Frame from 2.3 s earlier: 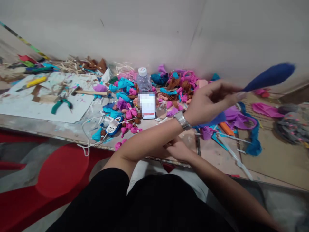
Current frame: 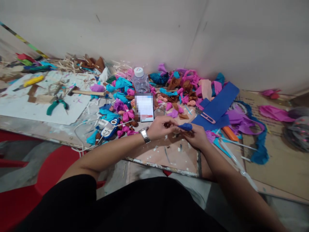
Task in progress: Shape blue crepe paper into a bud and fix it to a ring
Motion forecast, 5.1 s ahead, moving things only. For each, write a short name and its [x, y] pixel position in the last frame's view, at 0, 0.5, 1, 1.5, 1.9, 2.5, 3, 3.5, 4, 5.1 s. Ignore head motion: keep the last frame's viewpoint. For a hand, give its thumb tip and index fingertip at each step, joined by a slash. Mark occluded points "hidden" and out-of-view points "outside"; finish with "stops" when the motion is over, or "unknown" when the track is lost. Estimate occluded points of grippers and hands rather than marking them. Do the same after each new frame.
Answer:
blue crepe paper bud: [186, 127] [201, 139] [212, 159] [190, 127] [189, 127] [185, 118] [170, 115] [171, 119] [170, 114] [175, 118]
thin white tape roll: hidden hidden hidden hidden [240, 107] [238, 91] [180, 120] [178, 124] [177, 125] [176, 128]
left hand: [180, 128]/[178, 127] [192, 134]/[196, 134] [202, 151]/[201, 150] [186, 130]/[182, 128] [187, 130]/[182, 129] [182, 125]/[177, 121] [172, 124]/[171, 120] [172, 128]/[173, 124] [172, 124]/[170, 124] [175, 126]/[172, 126]

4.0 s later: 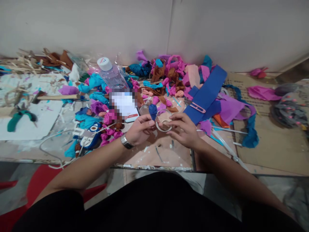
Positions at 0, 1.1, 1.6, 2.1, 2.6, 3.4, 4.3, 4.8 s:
blue crepe paper bud: [153, 111] [160, 115] [154, 109] [157, 113] [161, 119] [154, 112] stops
left hand: [156, 123]/[156, 122] [161, 124]/[159, 124] [157, 119]/[154, 120] [158, 124]/[156, 123] [162, 128]/[158, 128] [154, 123]/[153, 122] [155, 121]/[153, 119] [157, 122]/[154, 121]
right hand: [167, 133]/[166, 125] [166, 130]/[165, 131] [176, 119]/[175, 121] [172, 121]/[170, 120] [166, 128]/[166, 128] [181, 112]/[179, 115] [168, 128]/[167, 124] [167, 130]/[164, 127]

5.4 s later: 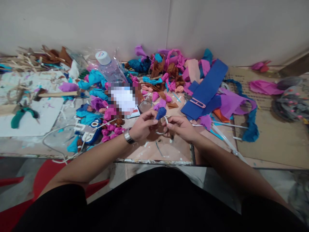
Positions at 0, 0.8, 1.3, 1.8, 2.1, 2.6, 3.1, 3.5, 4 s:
blue crepe paper bud: [161, 113] [160, 112] [162, 114] [160, 111] [162, 113] [164, 117] [165, 118] [165, 118] [157, 108]
right hand: [166, 125]/[164, 126] [167, 126]/[164, 126] [170, 125]/[168, 126] [168, 126]/[167, 126] [169, 126]/[168, 127] [169, 128]/[167, 130] [170, 128]/[170, 130] [171, 126]/[172, 127] [172, 122]/[172, 121]

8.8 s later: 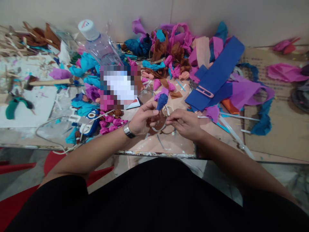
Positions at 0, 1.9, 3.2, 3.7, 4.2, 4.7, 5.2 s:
blue crepe paper bud: [162, 101] [159, 103] [169, 122] [157, 96] [160, 99] [162, 100] [158, 97]
thin white tape roll: [160, 119] [159, 114] [167, 114] [160, 115] [159, 117] [159, 120] [160, 117]
left hand: [161, 113]/[156, 111] [158, 111]/[150, 110] [166, 129]/[160, 121] [159, 109]/[153, 107] [161, 111]/[157, 110] [162, 112]/[158, 111] [160, 111]/[155, 108]
right hand: [166, 125]/[168, 122] [170, 116]/[169, 116] [169, 115]/[174, 117] [172, 117]/[172, 115] [170, 120]/[169, 120] [171, 120]/[166, 122] [169, 121]/[170, 117]

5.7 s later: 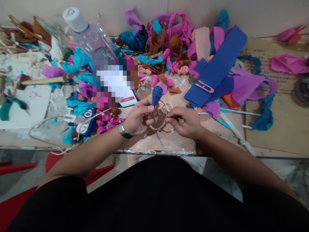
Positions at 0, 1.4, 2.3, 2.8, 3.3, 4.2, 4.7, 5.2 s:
blue crepe paper bud: [156, 95] hidden [169, 137] [171, 139] [162, 120] [146, 88] [131, 77] [142, 83]
thin white tape roll: [157, 117] [157, 114] [161, 119] [163, 120] [155, 112] [155, 107] [149, 87] [156, 88]
right hand: [165, 121]/[167, 118] [168, 116]/[169, 116] [172, 119]/[173, 120] [173, 122]/[174, 121] [172, 118]/[175, 119] [174, 110]/[172, 111] [199, 90]/[193, 86] [182, 102]/[186, 91]

